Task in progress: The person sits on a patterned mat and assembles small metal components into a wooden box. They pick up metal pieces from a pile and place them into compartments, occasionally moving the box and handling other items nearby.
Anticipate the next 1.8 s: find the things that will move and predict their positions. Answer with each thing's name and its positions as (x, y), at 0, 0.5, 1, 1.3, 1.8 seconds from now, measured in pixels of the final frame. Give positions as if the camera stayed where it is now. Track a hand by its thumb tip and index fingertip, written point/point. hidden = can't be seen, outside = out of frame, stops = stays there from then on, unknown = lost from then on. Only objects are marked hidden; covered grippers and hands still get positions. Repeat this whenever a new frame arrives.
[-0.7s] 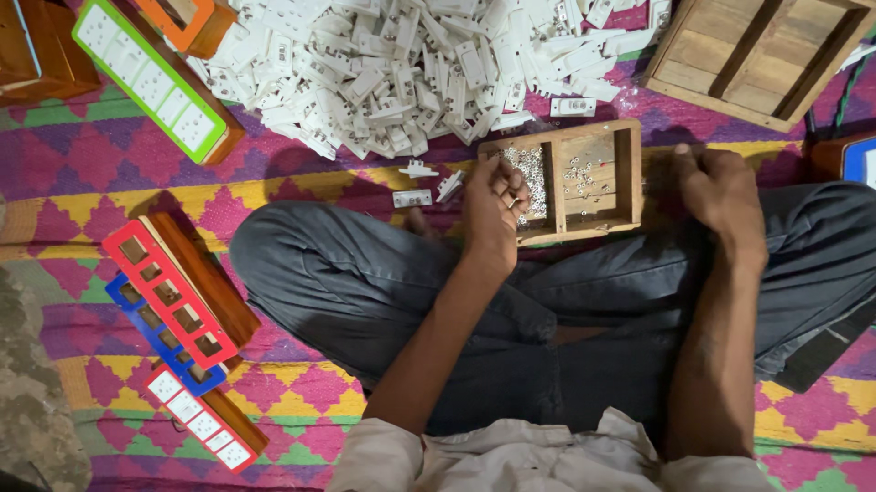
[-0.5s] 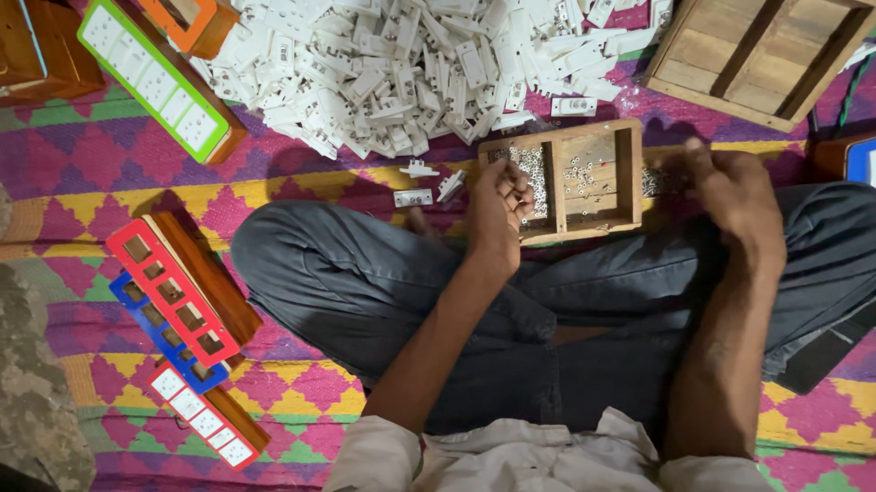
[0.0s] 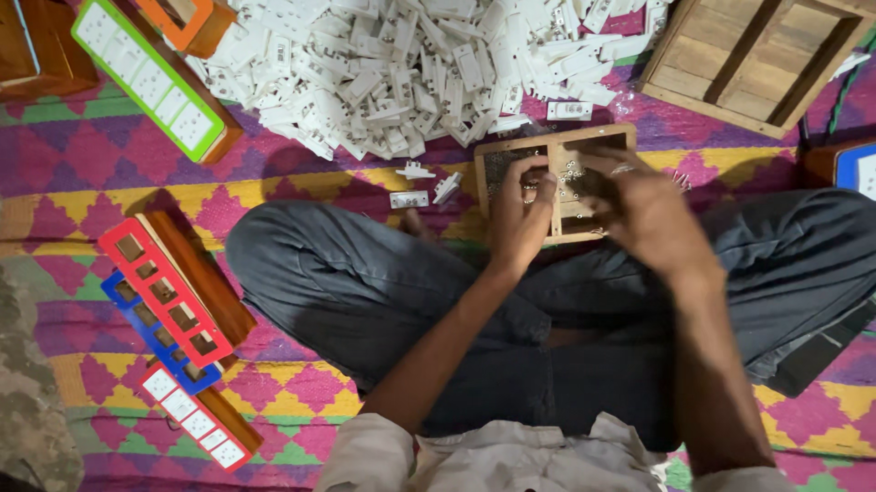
small two-compartment wooden box with metal pieces: (558, 186) (558, 186) (562, 190) (578, 184) (590, 158)
left hand: (551, 177)/(546, 163) (558, 186)/(537, 168) (562, 194)/(545, 171) (542, 171)/(539, 136) (489, 158)/(487, 148)
right hand: (595, 204)/(587, 157) (610, 169)/(606, 156) (605, 188)/(620, 159) (623, 187)/(652, 154) (642, 201)/(651, 153)

